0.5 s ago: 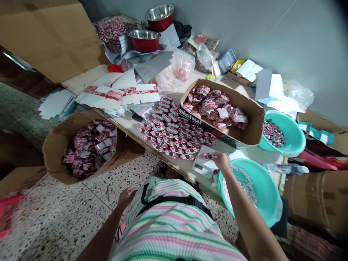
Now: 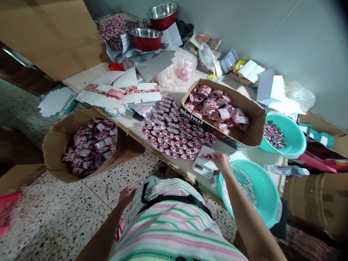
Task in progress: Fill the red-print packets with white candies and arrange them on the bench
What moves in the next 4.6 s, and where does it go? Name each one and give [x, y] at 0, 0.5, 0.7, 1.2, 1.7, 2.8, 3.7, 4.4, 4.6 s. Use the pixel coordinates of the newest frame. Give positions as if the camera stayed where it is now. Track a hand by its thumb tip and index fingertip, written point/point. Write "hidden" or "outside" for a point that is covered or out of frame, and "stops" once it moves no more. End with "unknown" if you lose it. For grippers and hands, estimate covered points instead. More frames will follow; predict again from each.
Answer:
red-print oval packet: [207, 156] [207, 156] [207, 156] [207, 156] [207, 156] [207, 153] [249, 161] [214, 150] [214, 151]
right hand: [213, 159]/[211, 155] [215, 158]/[213, 157] [223, 162]/[221, 160] [226, 185]/[225, 187] [224, 185]/[224, 188] [242, 205]/[237, 202] stops

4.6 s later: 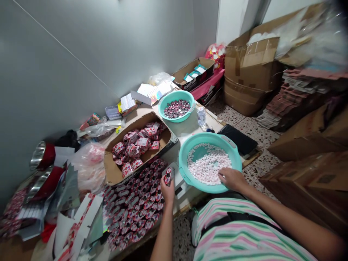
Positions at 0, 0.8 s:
left hand: [171, 180]/[166, 176] [171, 193]/[168, 190]

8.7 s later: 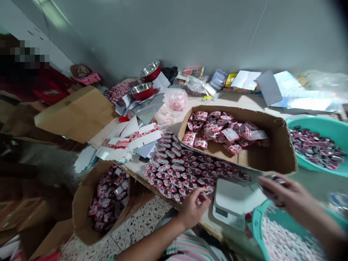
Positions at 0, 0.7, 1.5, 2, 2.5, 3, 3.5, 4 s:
handful of small red-print packets: hidden [173, 202] [176, 214] [179, 207] [168, 201] [161, 207] [162, 204] [164, 204]
left hand: [208, 201]/[208, 192] [162, 200]/[164, 198] [148, 175]/[147, 174] [150, 176]/[146, 170] unknown

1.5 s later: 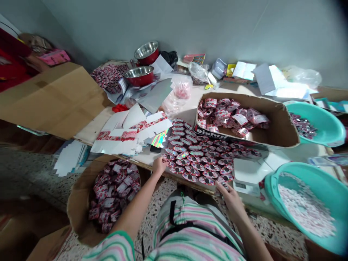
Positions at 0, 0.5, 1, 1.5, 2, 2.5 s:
handful of small red-print packets: [225, 188] [223, 182] [214, 178] [203, 186] [204, 184] [207, 182]
right hand: [216, 182]/[217, 187] [214, 178]/[215, 181] [205, 176]/[209, 182] [195, 185]/[197, 186] [194, 183]/[197, 190] [198, 180]/[202, 189]

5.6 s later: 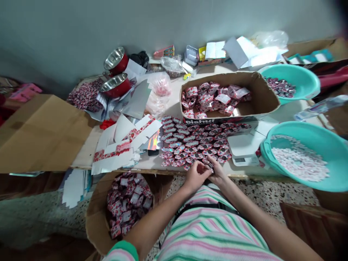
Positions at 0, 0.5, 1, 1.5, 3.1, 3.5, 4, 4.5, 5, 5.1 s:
handful of small red-print packets: [208, 166] [206, 165] [215, 170] [215, 170] [219, 175] [221, 175] [222, 175] [216, 169] [208, 168] [208, 168]
left hand: [210, 170]/[205, 168] [210, 174]/[210, 175] [182, 156]/[183, 158] [184, 160]/[185, 158] [188, 148]/[192, 148] [189, 154]/[194, 149] [190, 155]/[194, 150] [199, 156]/[201, 153] [208, 172]/[209, 167] [206, 173]/[208, 168]
right hand: [206, 153]/[209, 162] [207, 150]/[207, 160] [218, 156]/[217, 164] [214, 157]/[215, 163] [216, 162]/[213, 167] [219, 163]/[216, 167] [219, 162]/[216, 167] [215, 164]/[214, 163] [208, 163]/[206, 164] [208, 163]/[205, 164]

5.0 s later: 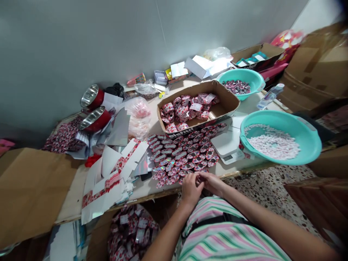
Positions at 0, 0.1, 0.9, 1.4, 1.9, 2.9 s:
left hand: [201, 182]/[200, 177] [200, 183]/[200, 178] [187, 174]/[187, 175] [189, 178]/[189, 173] [190, 181]/[189, 175] [187, 181]/[190, 174]
right hand: [198, 173]/[196, 175] [198, 174]/[196, 175] [204, 169]/[204, 176] [201, 169]/[205, 172] [189, 165]/[189, 166] [190, 166]/[190, 161]

